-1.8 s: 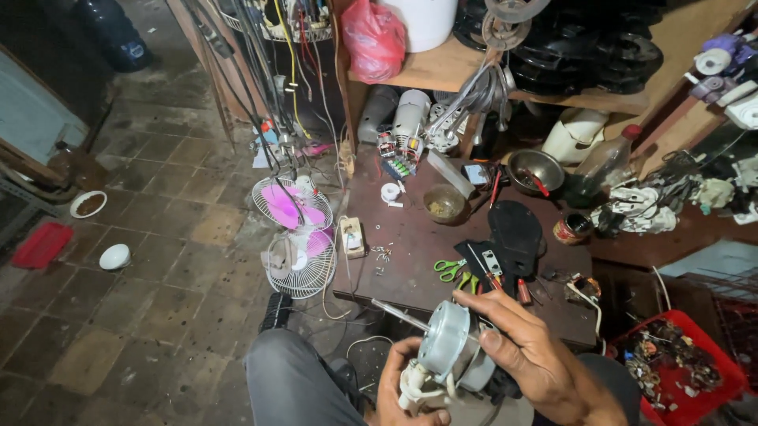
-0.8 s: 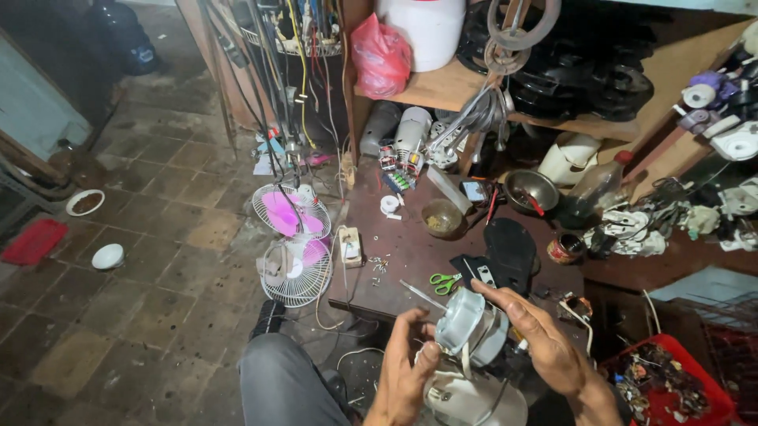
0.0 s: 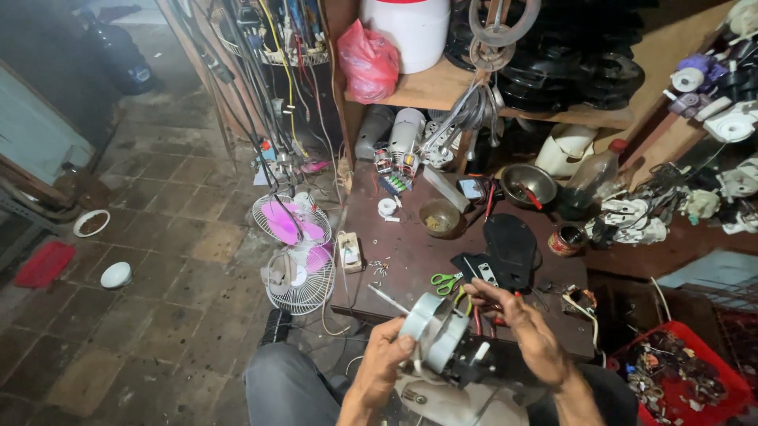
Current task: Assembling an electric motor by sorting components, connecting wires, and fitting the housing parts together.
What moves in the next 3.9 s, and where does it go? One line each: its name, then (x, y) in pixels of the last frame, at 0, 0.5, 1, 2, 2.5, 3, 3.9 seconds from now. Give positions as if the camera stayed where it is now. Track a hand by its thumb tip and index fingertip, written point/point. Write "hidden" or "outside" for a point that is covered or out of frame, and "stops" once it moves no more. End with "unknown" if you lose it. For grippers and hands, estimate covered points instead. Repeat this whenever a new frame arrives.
fan motor with white neck housing: (442, 338) (382, 358) (370, 367) (394, 354) (405, 352) (402, 340) (397, 326)
cream plastic switch assembly: hidden (431, 373) (429, 376) (483, 342) (491, 362) (460, 401) (431, 369)
left hand: (413, 339)/(426, 344) (373, 353)/(412, 347) (350, 350)/(401, 335) (353, 346)/(419, 326) (368, 344)/(412, 323) (364, 332)/(406, 312) (362, 317)/(399, 304)
right hand: (508, 300)/(474, 281) (452, 393)/(422, 349) (445, 397)/(416, 354) (492, 377)/(498, 326) (498, 405)/(509, 348) (474, 406)/(482, 366) (404, 380)/(449, 355)

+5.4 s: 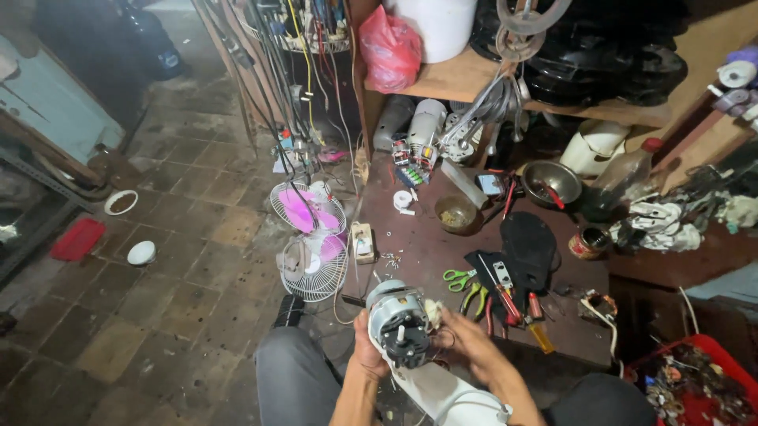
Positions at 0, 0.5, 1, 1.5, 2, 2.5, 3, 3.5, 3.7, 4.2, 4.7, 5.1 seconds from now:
fan motor with white neck housing: (399, 327) (416, 319) (430, 319) (403, 332) (405, 316) (437, 266) (457, 247) (473, 252) (473, 255) (467, 256) stops
cream plastic switch assembly: (432, 314) hidden hidden hidden hidden hidden (406, 280) stops
bundle of colored motor wires: (441, 343) (472, 345) (488, 336) (457, 345) (448, 345) stops
left hand: (370, 307)/(405, 298) (380, 308)/(418, 297) (392, 309)/(424, 310) (367, 321)/(402, 310) (374, 309)/(404, 302) (422, 250)/(425, 274) (441, 227)/(446, 256) (452, 230)/(449, 262) (451, 233)/(446, 260) (446, 260)/(437, 264) (450, 357)/(435, 331) (428, 346)/(438, 347)
right hand: (442, 313)/(430, 312) (474, 358)/(478, 355) (503, 344)/(499, 333) (477, 348)/(474, 330) (477, 394)/(494, 350) (500, 314)/(484, 323) (531, 275)/(523, 292) (544, 271)/(537, 291) (544, 269)/(543, 289) (519, 290)/(523, 302) (526, 302)/(529, 307) (509, 339)/(528, 327)

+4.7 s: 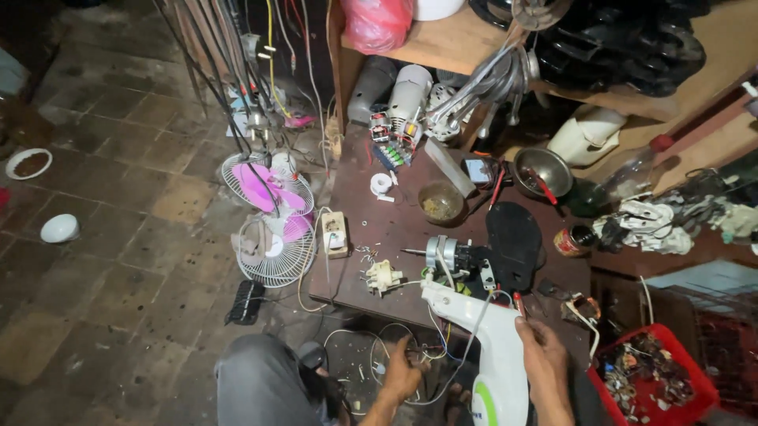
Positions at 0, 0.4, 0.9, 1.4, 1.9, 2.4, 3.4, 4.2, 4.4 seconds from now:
left hand: (428, 365)/(412, 334) (407, 360)/(419, 360) (408, 349)/(414, 365) (406, 348)/(419, 367) (395, 348)/(401, 342) (416, 366)/(412, 359) (423, 358)/(417, 356) (429, 347)/(419, 338) (415, 340)/(411, 340)
right hand: (521, 321)/(522, 323) (502, 364)/(523, 349) (502, 369)/(528, 353) (420, 375)/(424, 358) (427, 367)/(425, 359) (422, 354)/(422, 334) (440, 347)/(441, 342) stops

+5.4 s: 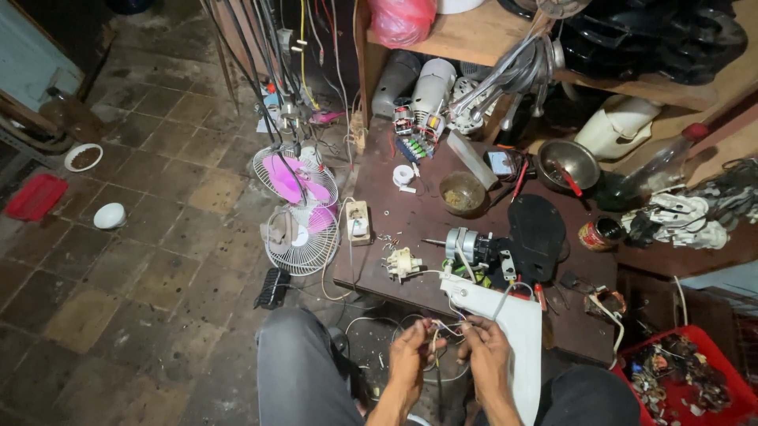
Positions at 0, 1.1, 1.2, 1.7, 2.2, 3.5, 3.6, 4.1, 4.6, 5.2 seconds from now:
bundle of colored motor wires: (445, 330) (446, 328) (446, 328) (446, 327) (448, 323) (441, 326) (442, 327) (443, 327) (438, 342) (438, 346)
left hand: (423, 322)/(434, 322) (425, 322)/(428, 328) (425, 322)/(429, 326) (427, 322)/(431, 323) (435, 321)/(436, 315) (432, 327)/(436, 327) (434, 326)/(437, 326) (400, 318)/(388, 310) (435, 351)/(442, 356) (437, 360)/(442, 362)
right hand: (464, 325)/(468, 321) (462, 320)/(466, 316) (462, 320)/(466, 317) (465, 320)/(467, 316) (460, 329)/(467, 318) (438, 356)/(457, 339) (448, 355)/(449, 351) (467, 362)/(466, 353) (438, 382)/(436, 373) (441, 382)/(435, 382)

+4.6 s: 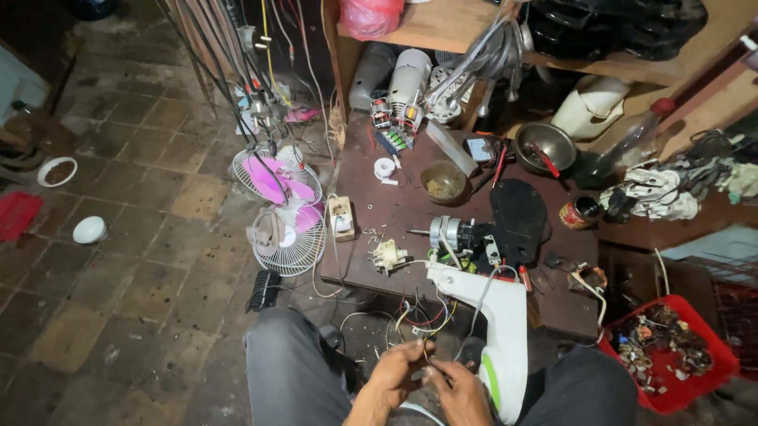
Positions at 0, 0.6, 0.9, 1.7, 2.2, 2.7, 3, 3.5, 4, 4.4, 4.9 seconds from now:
left hand: (424, 340)/(432, 345) (427, 348)/(432, 350) (427, 346)/(431, 352) (423, 348)/(429, 352) (426, 356)/(430, 365) (428, 352)/(428, 362) (436, 356)/(437, 363) (421, 344)/(423, 352) (422, 340)/(423, 350) (427, 338)/(424, 351) (417, 333)/(419, 345)
right hand: (429, 371)/(427, 361) (431, 370)/(426, 371) (430, 370)/(426, 375) (456, 357)/(456, 366) (439, 342)/(438, 338) (441, 341)/(446, 342) (439, 338)/(443, 341) (459, 333)/(459, 334) (437, 366)/(443, 364) (435, 358)/(443, 355) (450, 350)/(451, 351)

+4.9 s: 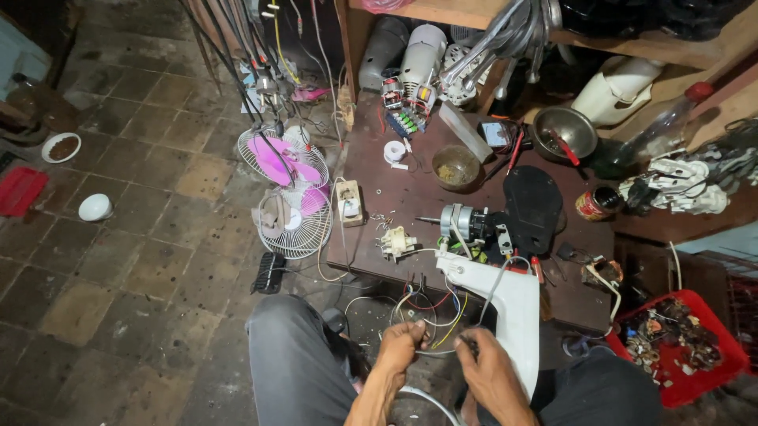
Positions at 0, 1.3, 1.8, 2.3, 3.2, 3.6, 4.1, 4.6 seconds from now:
bundle of colored motor wires: (437, 327) (434, 319) (435, 314) (437, 316) (434, 320) (434, 319) (431, 320) (424, 316)
right hand: (459, 341)/(460, 341) (446, 349)/(444, 349) (459, 362)/(449, 355) (441, 349)/(449, 349) (436, 341)/(430, 353) (439, 355)/(438, 341) (428, 357)/(443, 332) (428, 340)/(424, 342)

